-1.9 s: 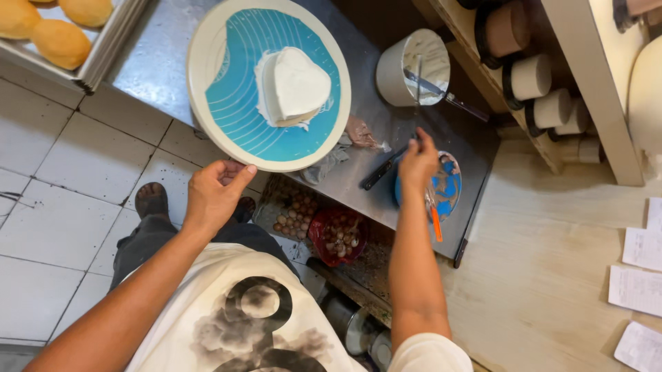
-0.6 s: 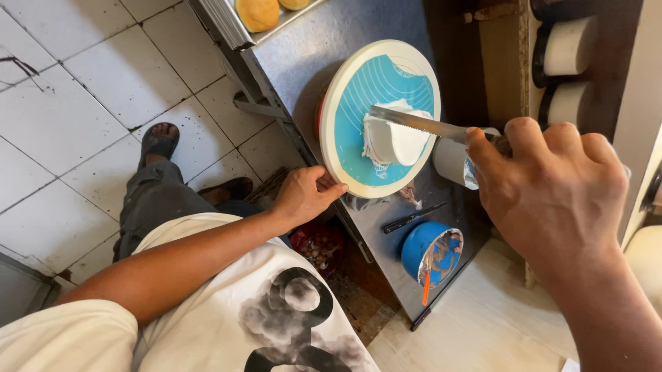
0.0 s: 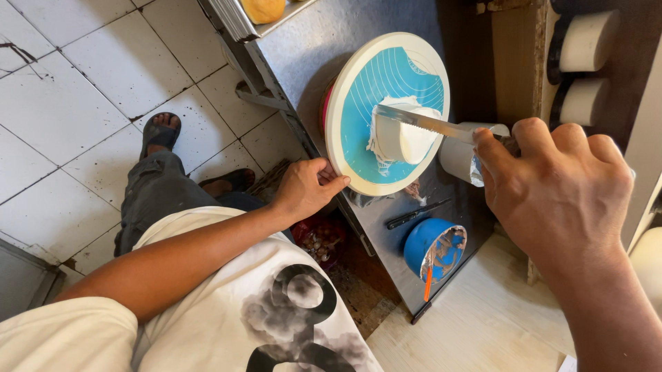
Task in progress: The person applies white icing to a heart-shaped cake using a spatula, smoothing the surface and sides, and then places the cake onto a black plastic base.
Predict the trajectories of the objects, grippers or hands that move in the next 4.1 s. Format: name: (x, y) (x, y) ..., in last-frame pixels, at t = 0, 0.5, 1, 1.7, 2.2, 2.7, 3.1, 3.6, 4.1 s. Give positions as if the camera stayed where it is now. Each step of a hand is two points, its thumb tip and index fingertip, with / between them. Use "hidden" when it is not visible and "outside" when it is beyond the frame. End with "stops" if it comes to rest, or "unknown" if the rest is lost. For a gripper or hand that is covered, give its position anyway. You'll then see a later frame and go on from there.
cream turntable with blue mat: (388, 114) (388, 115) (389, 116) (390, 118) (391, 117) (397, 116) (394, 113) (383, 110) (399, 121)
white iced heart-shaped cake: (407, 132) (407, 134) (407, 134) (407, 128) (405, 124) (411, 122) (403, 119) (384, 113) (398, 121)
long icing spatula with black handle: (445, 127) (445, 136) (443, 151) (439, 165) (437, 168) (506, 230) (476, 208) (460, 218) (467, 226)
left hand: (349, 186)/(334, 189) (347, 183)/(334, 186) (343, 174)/(331, 178) (336, 140)/(329, 142) (343, 96)/(341, 96) (346, 90)/(341, 88) (328, 122)/(321, 122) (340, 206)/(342, 193) (383, 220)/(402, 194)
right hand: (493, 133)/(491, 146) (491, 137)/(491, 157) (492, 155)/(487, 170) (487, 173)/(480, 181) (489, 176)/(481, 189) (546, 262)/(539, 252) (473, 236)/(472, 227) (435, 257)/(446, 244) (444, 259)/(450, 246)

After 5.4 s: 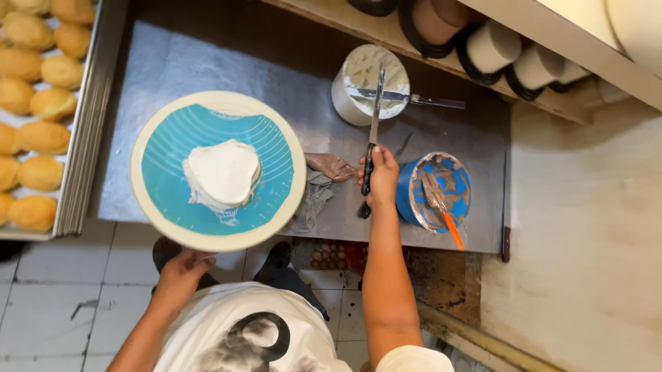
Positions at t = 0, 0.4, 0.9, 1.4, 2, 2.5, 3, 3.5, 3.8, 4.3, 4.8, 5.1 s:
long icing spatula with black handle: (373, 129) (397, 148) (372, 194) (285, 180) (272, 176) (265, 182) (369, 154) (374, 117) (386, 162) (360, 188) (285, 181) (277, 180)
left hand: (210, 269)/(216, 258) (200, 269)/(200, 252) (164, 234)/(167, 229) (151, 218)/(152, 216) (146, 212)/(148, 210) (146, 214)/(148, 211) (147, 219)/(147, 215) (155, 228)/(155, 227) (158, 232)/(159, 235) (164, 239)/(163, 236) (140, 193)/(133, 187) (139, 194)/(134, 187)
right hand: (377, 159)/(373, 157) (386, 191)/(391, 184) (374, 232)/(378, 222) (317, 219)/(316, 208) (305, 214)/(304, 203) (298, 218)/(296, 208) (380, 189)/(377, 184) (378, 159)/(382, 141) (386, 206)/(388, 187) (369, 235)/(368, 219) (312, 224)/(316, 212) (307, 222)/(310, 211)

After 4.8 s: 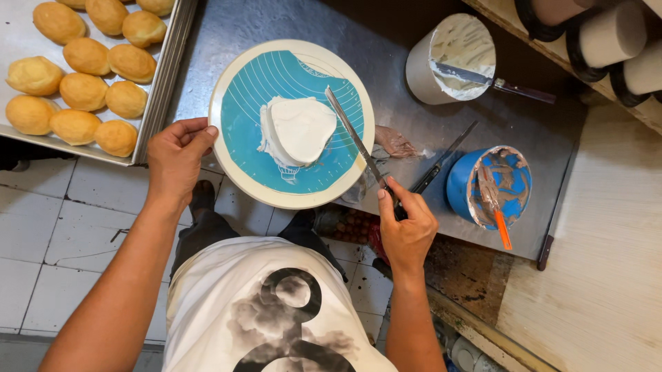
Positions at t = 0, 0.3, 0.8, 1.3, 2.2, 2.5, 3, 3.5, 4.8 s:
long icing spatula with black handle: (362, 147) (355, 145) (334, 146) (472, 124) (456, 110) (439, 173) (362, 141) (351, 142) (438, 134)
left hand: (216, 134)/(210, 126) (216, 135)/(211, 127) (218, 144)/(211, 136) (234, 173)/(224, 162) (212, 117)/(213, 107) (211, 124)/(211, 115) (216, 123)/(211, 113) (215, 125)/(212, 116) (221, 143)/(221, 135)
right hand: (382, 196)/(388, 185) (378, 193)/(383, 182) (358, 192)/(363, 180) (474, 161)/(472, 150) (456, 132)/(445, 130) (435, 209)/(433, 201) (388, 189)/(396, 176) (376, 187)/(385, 174) (439, 190)/(443, 169)

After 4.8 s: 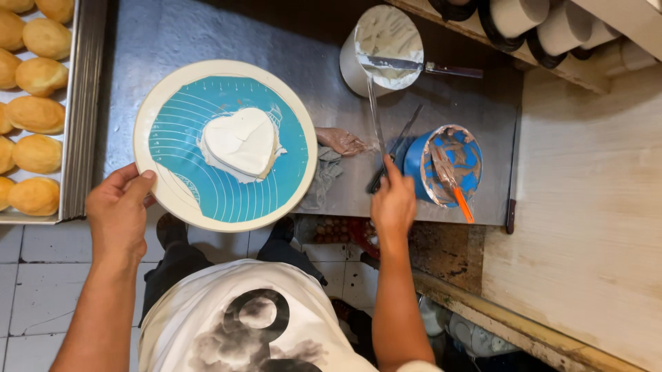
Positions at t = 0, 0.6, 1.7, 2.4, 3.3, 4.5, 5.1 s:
long icing spatula with black handle: (378, 126) (379, 146) (306, 147) (398, 112) (302, 145) (411, 108) (364, 139)
left hand: (152, 179)/(151, 170) (153, 182)/(153, 174) (147, 165)/(140, 155) (148, 171)/(143, 161) (149, 172)/(142, 162) (175, 206)/(166, 200) (148, 177)/(146, 170)
right hand: (390, 180)/(390, 159) (375, 173)/(374, 167) (345, 194)/(344, 178) (406, 149)/(390, 154) (336, 189)/(341, 175) (418, 147)/(417, 138) (380, 193)/(382, 171)

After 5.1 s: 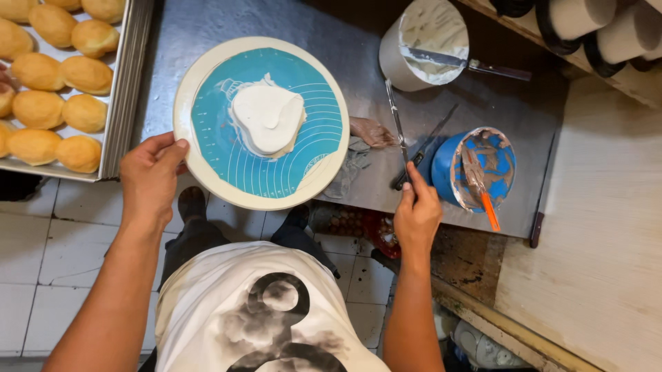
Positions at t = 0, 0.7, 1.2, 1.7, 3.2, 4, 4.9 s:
long icing spatula with black handle: (399, 131) (322, 115) (304, 125) (341, 144) (310, 127) (290, 153) (429, 98)
left hand: (184, 147)/(182, 141) (184, 141)/(182, 132) (183, 145)/(181, 136) (202, 173)/(195, 164) (186, 149)/(184, 140) (247, 212)/(242, 207) (216, 197)/(216, 189)
right hand: (409, 189)/(413, 167) (353, 158)/(358, 146) (335, 164)/(340, 152) (360, 168)/(356, 161) (346, 175)/(351, 161) (325, 192)/(329, 178) (428, 125)/(430, 107)

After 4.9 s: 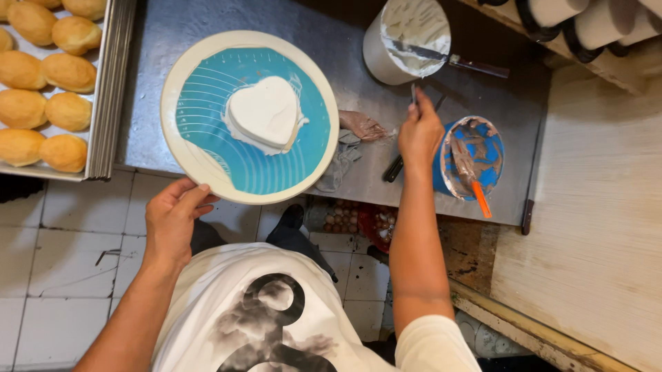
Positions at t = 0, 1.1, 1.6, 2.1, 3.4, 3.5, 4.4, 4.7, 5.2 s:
cream turntable with blue mat: (250, 117) (251, 118) (251, 118) (249, 114) (255, 99) (255, 99) (250, 95) stops
white iced heart-shaped cake: (264, 113) (265, 112) (264, 110) (262, 103) (265, 87) (265, 87) (260, 93) stops
long icing spatula with black handle: (414, 91) (305, 114) (283, 127) (427, 95) (417, 110) (393, 100) (340, 92) (322, 100) (317, 109)
left hand: (206, 195)/(205, 187) (203, 189)/(203, 181) (209, 195)/(208, 188) (245, 202)/(248, 204) (247, 211)/(245, 196) (247, 215)/(245, 199) (166, 67)/(174, 70) (166, 66)/(174, 69) (165, 94)/(172, 95)
right hand: (414, 117)/(415, 100) (339, 161)/(343, 149) (319, 171)/(322, 158) (434, 136)/(432, 125) (417, 156)/(416, 139) (403, 146)/(402, 128) (351, 144)/(355, 124) (337, 145)/(337, 124) (332, 158)/(331, 136)

